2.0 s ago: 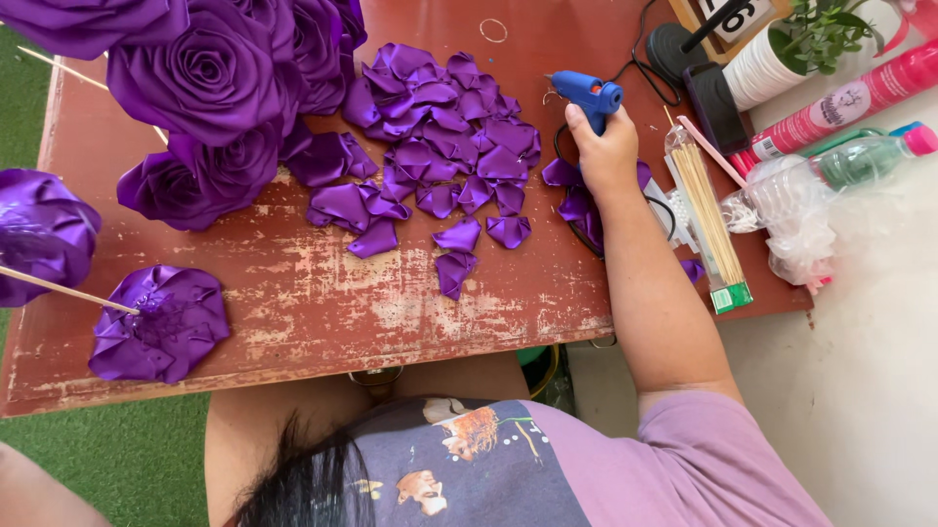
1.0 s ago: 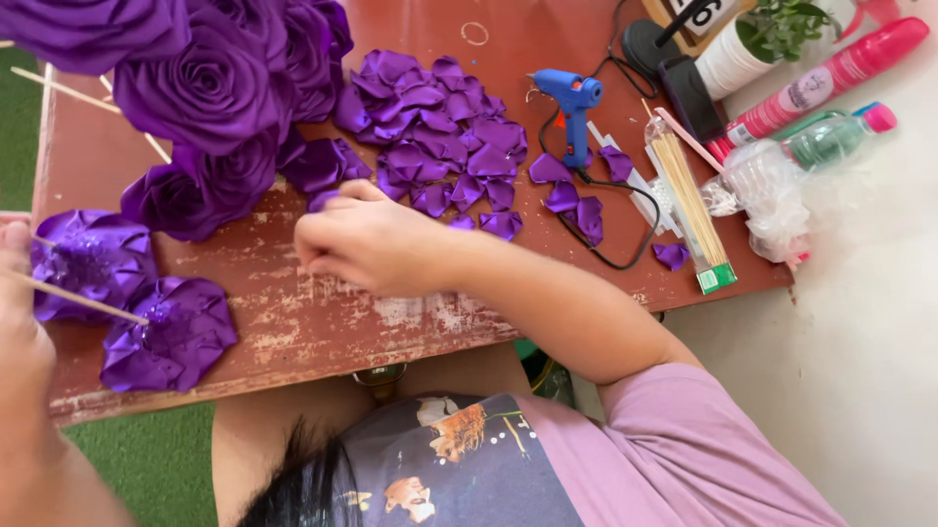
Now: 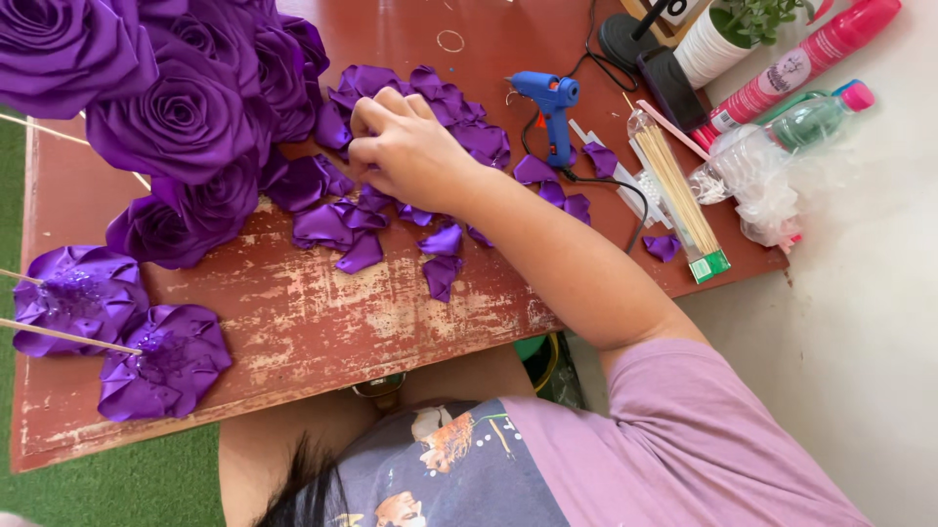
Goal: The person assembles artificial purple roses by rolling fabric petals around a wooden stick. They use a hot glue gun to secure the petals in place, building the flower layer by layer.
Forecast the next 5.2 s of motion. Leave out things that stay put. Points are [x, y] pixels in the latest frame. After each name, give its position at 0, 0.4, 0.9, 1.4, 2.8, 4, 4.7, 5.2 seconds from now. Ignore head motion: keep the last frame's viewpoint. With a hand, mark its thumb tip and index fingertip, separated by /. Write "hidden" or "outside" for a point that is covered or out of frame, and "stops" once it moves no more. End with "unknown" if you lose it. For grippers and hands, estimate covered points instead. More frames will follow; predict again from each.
wooden skewer: hidden hidden hidden hidden hidden hidden [526, 223] [471, 155]
left hand: [203, 425]/[140, 357] [498, 235]/[428, 108] [503, 172]/[536, 149] [502, 208]/[498, 153] [529, 242]/[534, 232] [447, 160]/[458, 145] [519, 230]/[526, 227] [467, 177]/[489, 180]
right hand: [355, 171]/[366, 170] [447, 172]/[449, 174] [493, 248]/[461, 231] [532, 223]/[486, 146] [639, 120]/[655, 124] [804, 16]/[811, 48] [545, 226]/[556, 200] [660, 250]/[657, 241]

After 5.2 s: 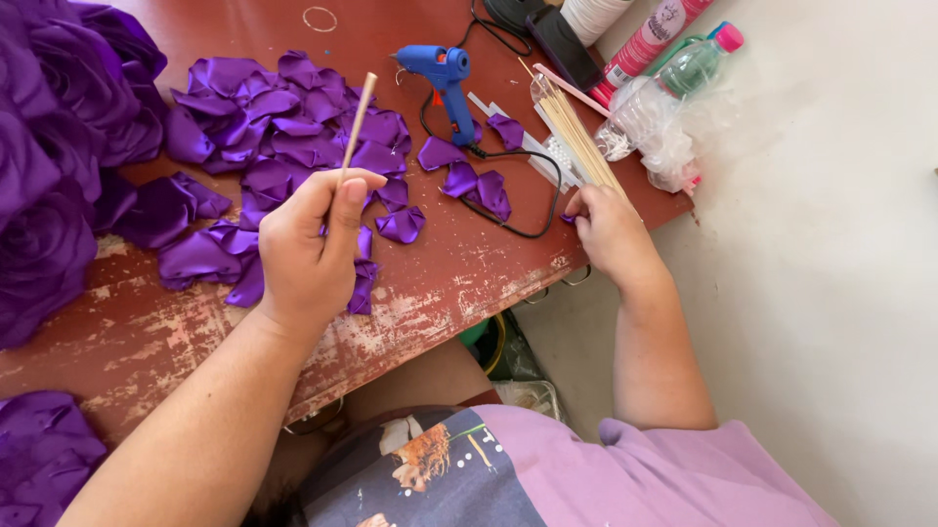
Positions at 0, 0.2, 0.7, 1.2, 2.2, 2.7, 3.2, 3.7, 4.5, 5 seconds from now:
wooden skewer: [349, 152] [314, 147] [315, 140] [245, 111] [272, 130] [269, 128] [286, 139] [384, 182] [380, 242] [379, 252]
pile of purple satin petals: [289, 143] [289, 143] [289, 143] [289, 143] [289, 143] [289, 143] [289, 143] [289, 143] [275, 153] [281, 166]
small purple satin petal: [569, 217] [536, 179] [469, 193] hidden hidden hidden hidden hidden hidden hidden
small bunch of purple satin petals: [463, 177] [463, 177] [455, 174] [374, 146] hidden hidden hidden hidden hidden hidden
folded purple satin petal: [506, 130] [506, 130] [506, 130] [506, 130] [488, 120] [489, 93] [501, 126] [521, 117] hidden hidden
left hand: [350, 179]/[377, 178] [326, 172]/[358, 170] [322, 168]/[353, 170] [273, 150]/[314, 152] [291, 161]/[326, 167] [288, 159]/[325, 165] [302, 165]/[335, 168] [371, 213]/[383, 212] [372, 263]/[393, 253] [372, 270]/[394, 253]
right hand: [576, 215]/[572, 207] [535, 188]/[532, 173] [482, 202]/[463, 184] [400, 166]/[387, 121] [472, 127]/[463, 104] [496, 89]/[493, 84] [484, 112]/[491, 82] [534, 115]/[532, 109] [184, 178]/[156, 139] [151, 252]/[112, 207]

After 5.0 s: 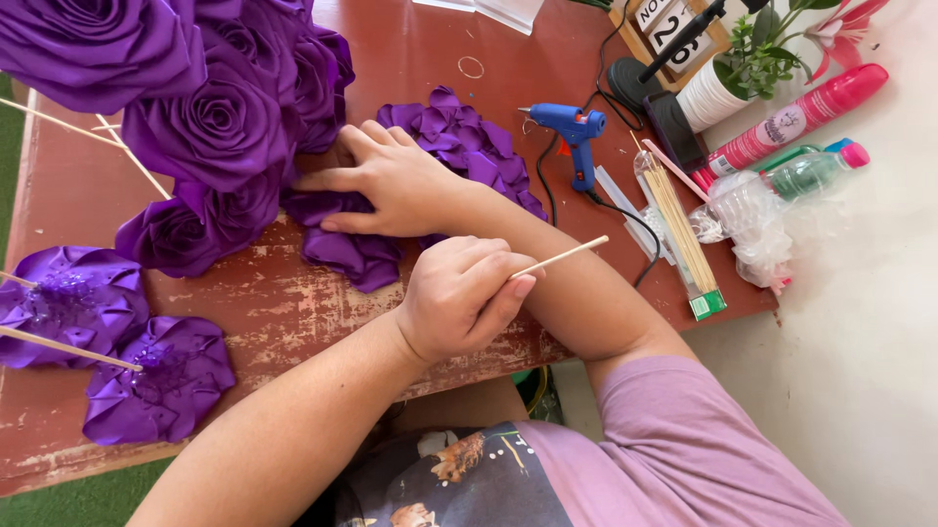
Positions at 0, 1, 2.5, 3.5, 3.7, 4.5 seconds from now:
wooden skewer: [535, 268] [477, 204] [544, 164] [545, 160] [538, 173] [403, 129]
pile of purple satin petals: [425, 179] [407, 217] [468, 221] stops
left hand: [530, 281]/[543, 273] [486, 220]/[513, 226] [411, 128]/[421, 144] [474, 174]/[469, 152] [455, 167]/[448, 138] [401, 107]/[404, 119]
right hand: [323, 224]/[305, 182] [423, 147]/[409, 123] [531, 199]/[531, 196] [504, 183]/[513, 181] [496, 196]/[503, 195] [461, 241]/[461, 241]

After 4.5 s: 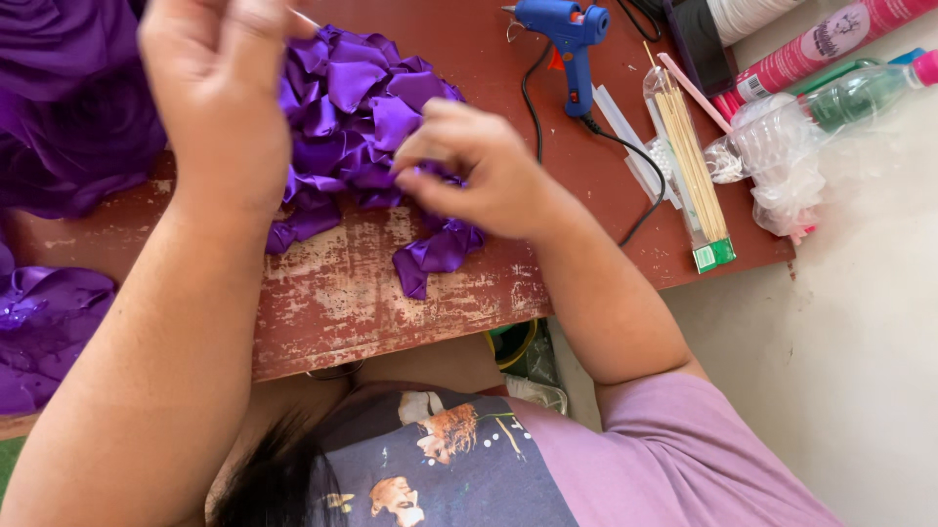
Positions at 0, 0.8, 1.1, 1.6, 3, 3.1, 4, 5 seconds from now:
blue hot glue gun: [567, 29] [567, 29] [567, 29] [567, 29] [567, 29] [572, 22] [538, 66] [541, 49]
wooden skewer: [293, 13] [510, 73] [507, 63] [461, 65] [346, 68] [355, 74] [387, 104] [393, 105]
purple satin petal: hidden [431, 111] [363, 23] [387, 31] outside outside [404, 30] [411, 19]
left hand: outside [409, 112]/[427, 74] [347, 19]/[310, 2] [379, 33]/[364, 25] outside outside [337, 11]/[385, 40] [335, 3]/[389, 36]
right hand: [398, 179]/[399, 179] [441, 97]/[458, 97] [459, 88]/[458, 86] [445, 77]/[442, 41] [547, 56]/[618, 15] [548, 62]/[582, 42] [484, 98]/[507, 88] [493, 69]/[529, 80]

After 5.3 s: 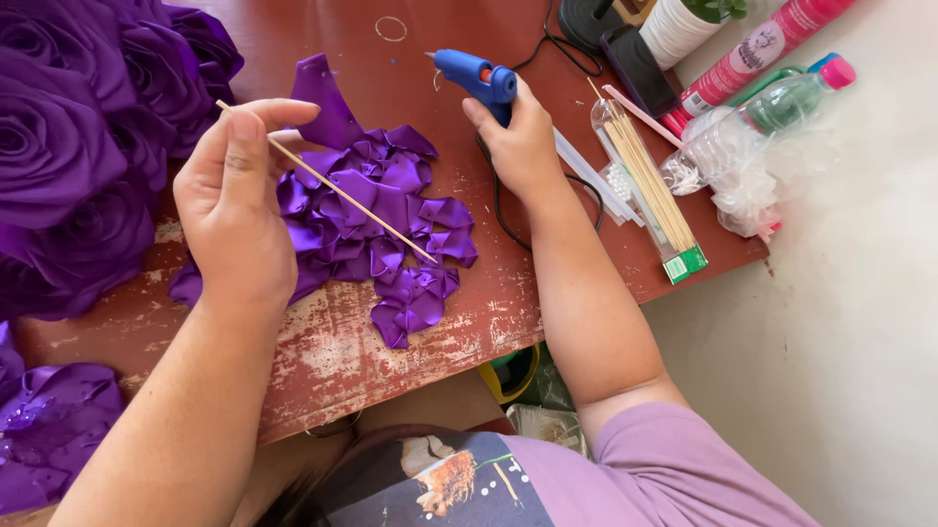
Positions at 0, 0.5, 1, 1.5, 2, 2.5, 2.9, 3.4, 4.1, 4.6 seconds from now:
wooden skewer: [328, 183] [320, 173] [398, 151] [468, 135] [471, 136] [458, 138] [454, 150] [431, 145] [388, 98] [387, 89]
purple satin petal: [324, 104] [298, 70] [354, 95] [356, 158] [368, 162] [364, 180] [377, 201] [358, 160] [283, 110] [268, 104]
translucent glue stick: hidden hidden hidden hidden hidden hidden [588, 167] [588, 167] [586, 115] [585, 84]
left hand: [244, 115]/[303, 116] [232, 113]/[275, 79] [340, 150]/[338, 106] [354, 166]/[359, 110] [368, 170]/[378, 127] [351, 155]/[370, 137] [347, 165]/[374, 160] [362, 162]/[343, 172] [309, 127]/[282, 153] [302, 126]/[268, 148]
right hand: [471, 104]/[482, 85] [467, 109]/[472, 94] [420, 154]/[405, 140] [432, 136]/[420, 124] [427, 134]/[421, 131] [420, 144]/[413, 145] [407, 158]/[402, 158] [428, 149]/[420, 118] [538, 122]/[544, 126] [607, 61]/[618, 55]

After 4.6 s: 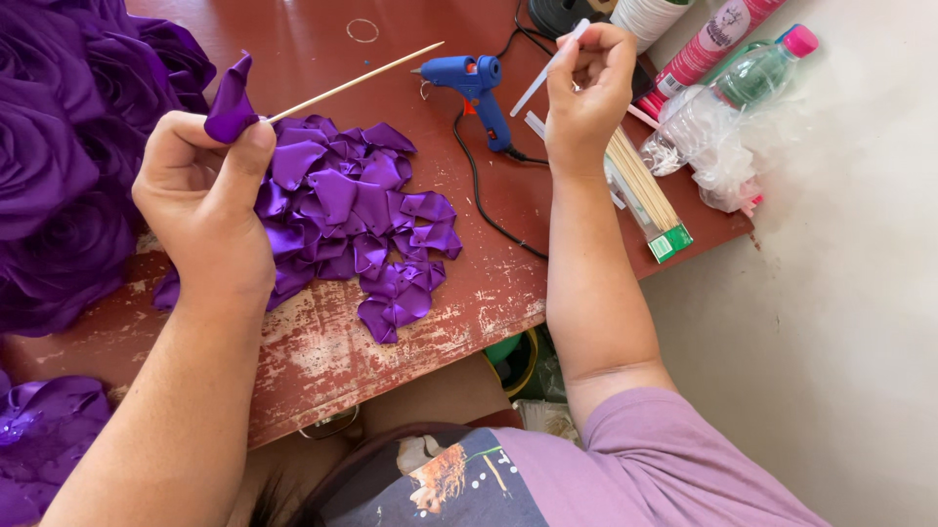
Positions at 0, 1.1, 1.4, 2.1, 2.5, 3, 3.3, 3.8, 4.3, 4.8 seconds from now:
wooden skewer: [349, 83] [349, 83] [350, 83] [353, 84] [351, 84] [352, 84] [354, 86] [346, 88] [354, 101] [443, 111]
purple satin petal: [230, 104] [222, 99] [220, 99] [225, 102] [225, 102] [226, 98] [229, 101] [210, 99] [216, 109] [371, 205]
translucent glue stick: [548, 69] [559, 37] [559, 36] [583, 55] [581, 67] [584, 67] [567, 88] [572, 80] stops
left hand: [267, 125]/[234, 148] [263, 124]/[228, 144] [262, 126]/[228, 146] [267, 126]/[229, 144] [268, 127]/[233, 146] [265, 126]/[231, 145] [268, 129]/[235, 152] [255, 127]/[222, 149] [263, 137]/[238, 158] [345, 163]/[363, 173]
right hand: [569, 44]/[579, 38] [520, 46]/[513, 50] [516, 47]/[512, 54] [500, 59]/[492, 61] [499, 62]/[487, 54] [493, 67]/[504, 46] [487, 69]/[505, 71] [540, 49]/[624, 29] [448, 145]/[446, 133] [397, 155]/[392, 154]

